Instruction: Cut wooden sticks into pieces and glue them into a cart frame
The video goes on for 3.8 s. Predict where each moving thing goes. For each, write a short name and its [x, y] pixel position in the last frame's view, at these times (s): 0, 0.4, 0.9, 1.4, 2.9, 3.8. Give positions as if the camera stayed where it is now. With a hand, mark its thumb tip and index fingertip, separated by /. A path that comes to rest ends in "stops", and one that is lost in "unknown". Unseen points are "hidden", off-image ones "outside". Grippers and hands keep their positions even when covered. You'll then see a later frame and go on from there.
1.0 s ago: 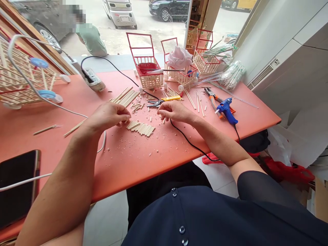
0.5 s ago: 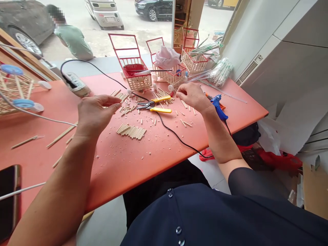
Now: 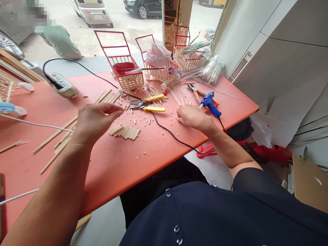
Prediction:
short wooden stick piece: [125, 109] [127, 108] [143, 113] [144, 114] [136, 110] [108, 127]
short wooden stick piece: [178, 119] [167, 118] [148, 116] [148, 117] hidden hidden
left hand: [121, 111]/[123, 110] [127, 114]/[128, 113] [152, 115]/[143, 111] [152, 116]/[142, 115] [141, 109]/[138, 111] [113, 125]/[109, 128]
right hand: [179, 118]/[180, 118] [180, 117]/[178, 119] [143, 113]/[146, 114] [136, 109]/[140, 109] [135, 117]/[126, 105] [139, 119]/[132, 110]

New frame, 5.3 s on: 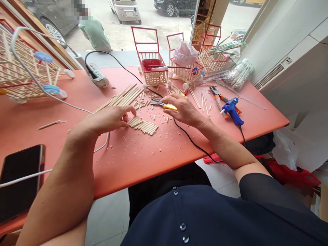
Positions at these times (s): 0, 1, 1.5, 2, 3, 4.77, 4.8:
yellow-handled wire cutter: [164, 104] [164, 102] [165, 103] [170, 80] [220, 75] [249, 68] [249, 68]
left hand: [129, 126]/[135, 120] [130, 115]/[129, 112] [133, 100]/[126, 104] [136, 94]/[135, 92] [194, 79]/[190, 95] [170, 96]/[175, 99] [170, 95]/[175, 99]
right hand: [163, 109]/[160, 104] [168, 104]/[164, 99] [169, 110]/[169, 105] [179, 83]/[176, 90] [201, 71]/[179, 82] [201, 70]/[200, 63] [200, 71]/[199, 64]

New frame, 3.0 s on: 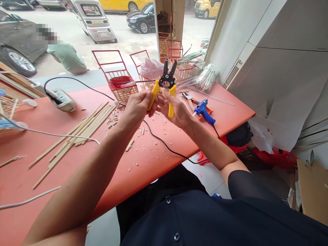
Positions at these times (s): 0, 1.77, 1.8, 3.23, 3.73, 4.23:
yellow-handled wire cutter: [166, 85] [196, 74] [195, 75] [203, 73] [154, 109] [157, 110]
medium-length wooden stick: hidden hidden hidden hidden [113, 117] [117, 129]
left hand: [156, 89]/[156, 104] [145, 106]/[151, 108] [144, 106]/[151, 108] [168, 103]/[170, 109] [122, 114]/[114, 114] [121, 124]/[112, 122]
right hand: [157, 82]/[144, 94] [158, 81]/[161, 74] [157, 82]/[160, 74] [191, 72]/[178, 68] [155, 114]/[162, 105] [155, 114]/[163, 105]

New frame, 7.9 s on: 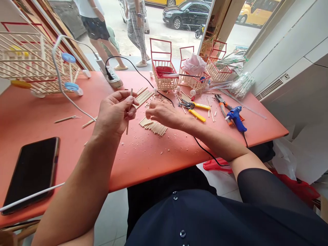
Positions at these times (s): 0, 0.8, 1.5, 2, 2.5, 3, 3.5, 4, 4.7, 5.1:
medium-length wooden stick: [129, 112] [127, 111] [126, 110] [126, 111] [126, 112] [151, 121] [155, 124] [155, 125] [151, 120] [122, 107]
short wooden stick piece: hidden hidden hidden hidden [139, 123] [157, 103] [163, 106] [163, 109] [160, 115] hidden
left hand: [137, 99]/[136, 95] [135, 98]/[133, 94] [133, 97]/[132, 93] [133, 98]/[133, 94] [137, 95]/[132, 94] [163, 110]/[158, 108] [170, 112]/[164, 111] [169, 115]/[163, 112] [164, 114]/[158, 117] [129, 95]/[129, 97]
right hand: [151, 117]/[149, 119] [138, 112]/[138, 115] [143, 115]/[145, 120] [142, 117]/[145, 120] [142, 117]/[144, 121] [158, 102]/[162, 101] [161, 106]/[166, 109] [156, 107]/[165, 110] [157, 118]/[162, 118] [145, 111]/[147, 115]

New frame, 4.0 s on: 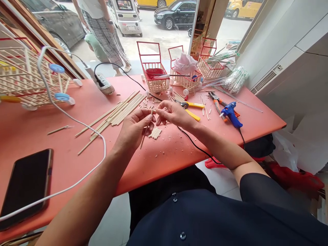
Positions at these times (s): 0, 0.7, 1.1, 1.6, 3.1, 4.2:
medium-length wooden stick: [147, 128] [142, 123] [112, 113] [104, 137] hidden hidden
short wooden stick piece: [154, 111] [152, 117] hidden hidden hidden hidden
left hand: [160, 117]/[154, 114] [155, 116]/[149, 120] [119, 100]/[118, 102] [118, 100]/[116, 102] [127, 121]/[128, 122] [124, 117]/[125, 121]
right hand: [146, 110]/[158, 112] [149, 120]/[154, 120] [138, 115]/[140, 119] [133, 117]/[136, 122] [141, 113]/[138, 118] [134, 116]/[134, 121]

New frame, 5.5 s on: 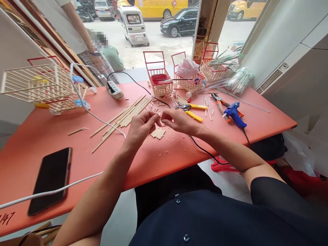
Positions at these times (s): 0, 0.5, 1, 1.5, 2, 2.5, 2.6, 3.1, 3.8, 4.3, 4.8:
blue hot glue gun: [234, 113] [234, 113] [234, 113] [233, 113] [241, 87] [172, 105] [172, 107] [173, 105] [173, 105] [172, 107] [171, 107]
short wooden stick piece: [160, 120] [169, 132] [175, 133] stops
left hand: [162, 117]/[158, 119] [162, 121]/[162, 126] [161, 122]/[161, 125] [161, 121]/[159, 122] [164, 120]/[159, 120] [155, 109]/[152, 115] [156, 109]/[153, 115] [157, 110]/[153, 115] [154, 108]/[152, 115] [156, 109]/[153, 115] [157, 111]/[154, 116]
right hand: [162, 120]/[164, 122] [172, 131]/[172, 134] [182, 128]/[183, 126] [231, 120]/[238, 115] [226, 96]/[226, 99] [167, 113]/[173, 122] [167, 116]/[173, 125] [174, 111]/[177, 127] [173, 112]/[173, 123] [170, 115]/[176, 127] [170, 114]/[180, 126]

